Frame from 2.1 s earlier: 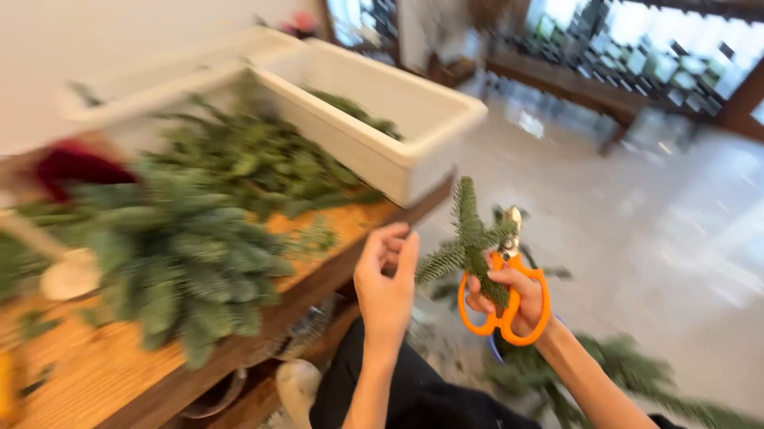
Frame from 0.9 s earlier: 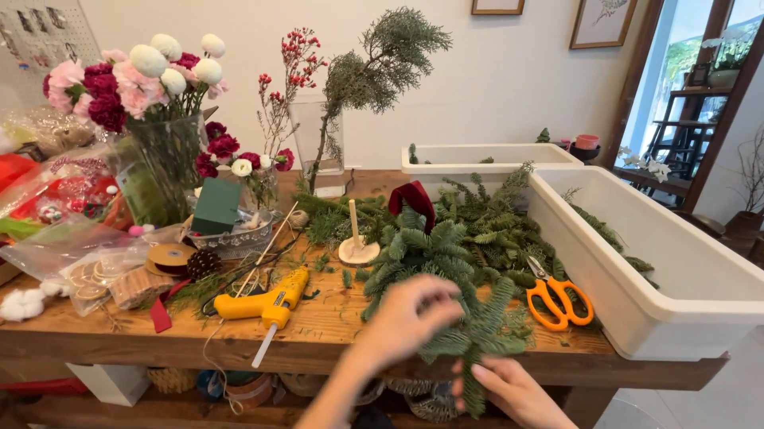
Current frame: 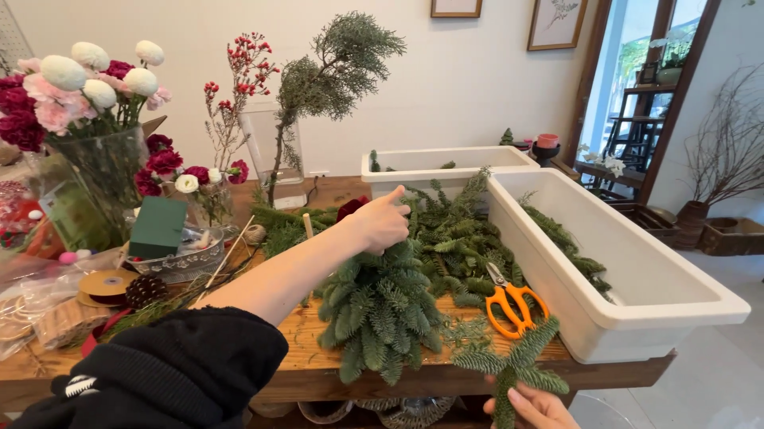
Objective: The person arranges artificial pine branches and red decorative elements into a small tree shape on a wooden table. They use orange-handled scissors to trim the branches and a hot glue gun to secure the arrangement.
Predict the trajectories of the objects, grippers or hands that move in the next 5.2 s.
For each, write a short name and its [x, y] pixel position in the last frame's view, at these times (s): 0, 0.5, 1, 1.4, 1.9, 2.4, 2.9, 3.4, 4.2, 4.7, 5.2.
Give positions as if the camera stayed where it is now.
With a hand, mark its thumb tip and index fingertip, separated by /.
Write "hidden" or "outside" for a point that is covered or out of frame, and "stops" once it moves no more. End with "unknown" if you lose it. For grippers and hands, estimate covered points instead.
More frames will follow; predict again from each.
forked fir sprig: [511, 366] [524, 260] [457, 224] [439, 233] [455, 227] [433, 234] [430, 237] [444, 234] [481, 233] [487, 263] [499, 289]
small fir tree arrangement with red ribbon: [380, 304] [406, 293] [407, 305] [410, 304] [409, 296] [408, 298] [406, 296] [408, 297] [398, 300] [398, 277] [392, 284]
left hand: [385, 245]/[388, 239] [412, 220]/[404, 224] [395, 229]/[401, 231] [377, 221]/[384, 212] [375, 222]/[382, 216] [373, 229]/[380, 221] [368, 211]/[376, 202] [402, 230]/[407, 228] [390, 231]/[394, 222] [371, 214]/[375, 210] [408, 178]/[421, 174]
right hand: [511, 391]/[489, 381] [516, 285]/[517, 291] [450, 242]/[449, 248] [445, 250]/[449, 251] [450, 234]/[454, 234] [432, 235]/[437, 240] [425, 240]/[430, 248] [429, 239]/[433, 252] [469, 244]/[467, 260] [476, 278]/[472, 297] [472, 292]/[491, 330]

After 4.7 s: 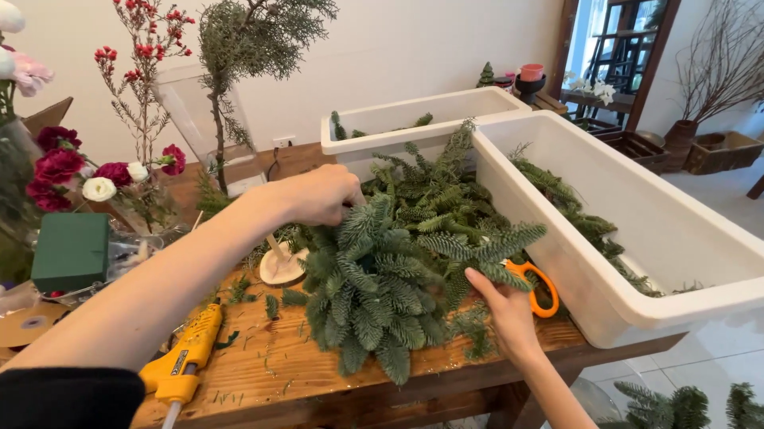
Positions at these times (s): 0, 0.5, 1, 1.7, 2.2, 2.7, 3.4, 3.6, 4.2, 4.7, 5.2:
orange-handled scissors: [531, 281] [531, 281] [531, 281] [530, 274] [519, 378] [524, 382] [589, 403] [581, 395] [573, 379] [582, 389] [575, 388]
forked fir sprig: [482, 253] [500, 293] [408, 321] [420, 293] [451, 287] [468, 292] [484, 299] [480, 293] [475, 287] [471, 285] [476, 290]
small fir tree arrangement with red ribbon: [374, 286] [366, 300] stops
left hand: [330, 209]/[333, 208] [364, 173]/[383, 163] [433, 343]/[392, 325] [449, 311]/[385, 302] [475, 293]/[429, 299] [468, 293]/[458, 290] [486, 305]/[475, 291] [475, 298]/[467, 287] [460, 300]/[450, 290] [464, 292]/[450, 280] [471, 297]/[464, 288]
right hand: [470, 274]/[467, 296] [468, 299]/[495, 346] [479, 332]/[468, 305] [519, 295]/[529, 261] [518, 343]/[472, 353] [506, 333]/[496, 365] [569, 400]/[548, 389] [559, 389]/[541, 382] [541, 374]/[543, 372] [564, 372]/[530, 372] [540, 387]/[547, 362]

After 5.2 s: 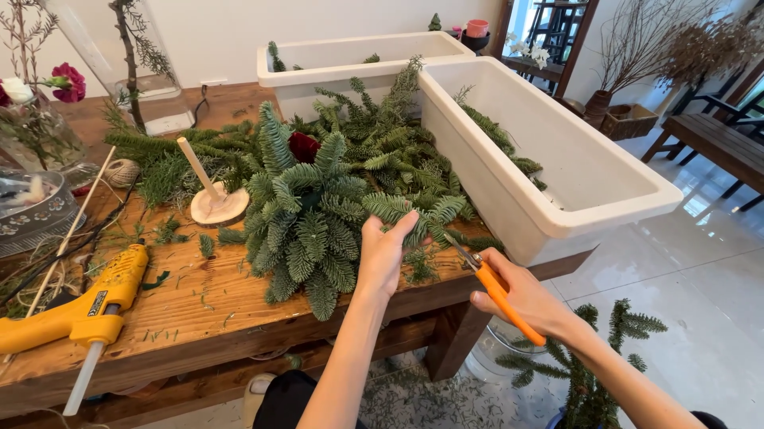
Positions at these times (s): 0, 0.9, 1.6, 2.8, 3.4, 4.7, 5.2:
orange-handled scissors: [498, 293] [502, 288] [509, 277] [500, 272] [466, 268] [472, 263] [472, 263]
forked fir sprig: [415, 214] [418, 219] [416, 207] [423, 203] [427, 201] [305, 163] [302, 164]
left hand: [411, 219]/[405, 214] [413, 228]/[397, 219] [402, 217]/[385, 212] [419, 206]/[407, 195] [420, 212]/[408, 194] [303, 171]/[288, 155] [293, 178]/[276, 163]
right hand: [469, 294]/[476, 276] [475, 279]/[479, 283] [484, 273]/[485, 272] [473, 268]/[479, 268] [458, 256]/[467, 237] [315, 203]/[316, 190] [304, 199]/[309, 198]

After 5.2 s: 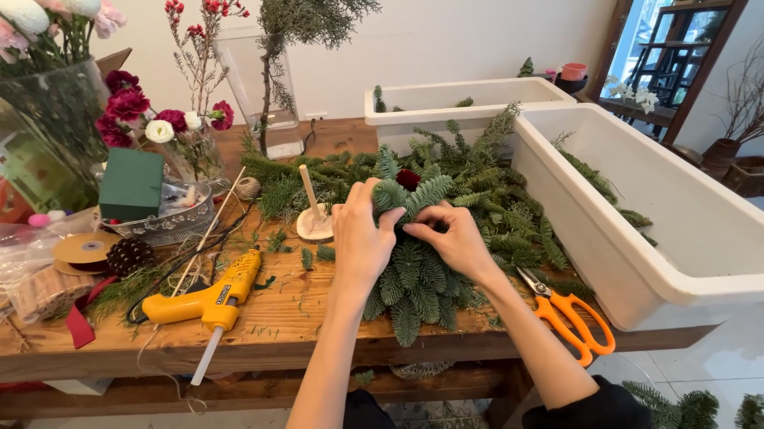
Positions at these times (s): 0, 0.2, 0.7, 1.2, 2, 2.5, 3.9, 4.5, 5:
forked fir sprig: [409, 198] [411, 198] [416, 201] [418, 202] [419, 202] [419, 201] [393, 199] [406, 197] [397, 199]
left hand: [401, 209]/[389, 195] [402, 212]/[392, 199] [406, 216]/[399, 200] [405, 223]/[406, 206] [404, 225]/[404, 206] [401, 227]/[404, 205] [386, 226]/[370, 213] [385, 220]/[391, 203] [387, 198]/[379, 181]
right hand: [406, 229]/[410, 228] [402, 229]/[409, 229] [405, 231]/[414, 234] [404, 236]/[416, 235] [409, 236]/[436, 241] [411, 239]/[437, 239] [400, 221]/[410, 199] [410, 210]/[418, 203] [415, 215]/[406, 192]

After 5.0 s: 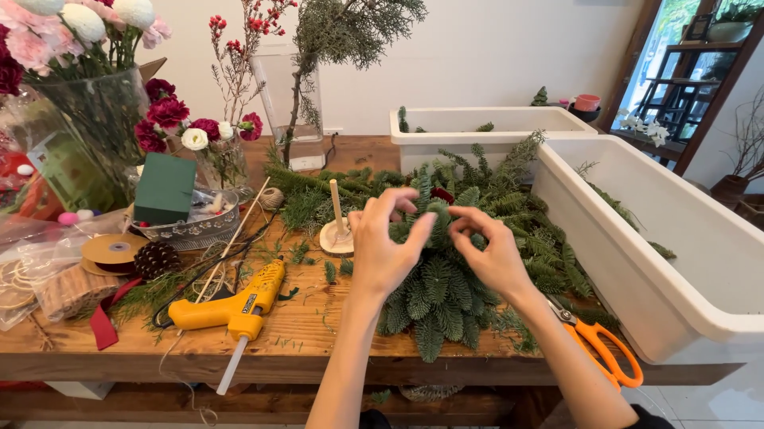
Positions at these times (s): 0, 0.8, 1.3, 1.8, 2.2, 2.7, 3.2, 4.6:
left hand: [432, 217]/[422, 200] [445, 206]/[426, 191] [383, 212]/[380, 212] [346, 256]/[347, 251] [329, 268]/[334, 267] [366, 220]/[371, 215] [441, 184]/[460, 169] [425, 215]/[425, 209]
right hand: [451, 235]/[443, 212] [461, 214]/[454, 194] [491, 195]/[481, 190] [444, 212]/[445, 206] [460, 195]/[460, 184] [449, 168]/[437, 161] [461, 201]/[462, 194] [445, 198]/[422, 199]

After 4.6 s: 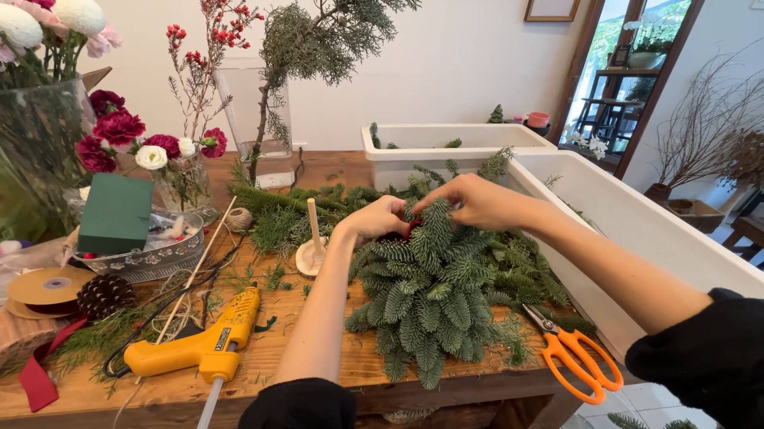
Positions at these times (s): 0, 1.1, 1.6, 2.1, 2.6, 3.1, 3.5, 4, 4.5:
small fir tree arrangement with red ribbon: [425, 286] [428, 289] [428, 290] [428, 288] [428, 288] [428, 288] [431, 288] [446, 293] [435, 289]
left hand: [410, 232]/[410, 226] [426, 226]/[396, 212] [411, 235]/[406, 238] [410, 216]/[410, 194] [424, 200]/[422, 183] [385, 204]/[388, 191] [421, 213]/[428, 208] [402, 213]/[404, 208] [411, 217]/[412, 214]
right hand: [439, 217]/[415, 218] [456, 212]/[434, 201] [421, 203]/[414, 198] [473, 216]/[467, 215] [485, 214]/[477, 214] [516, 177]/[506, 168] [543, 279]/[530, 275] [521, 333]/[509, 329] [511, 334]/[500, 326]

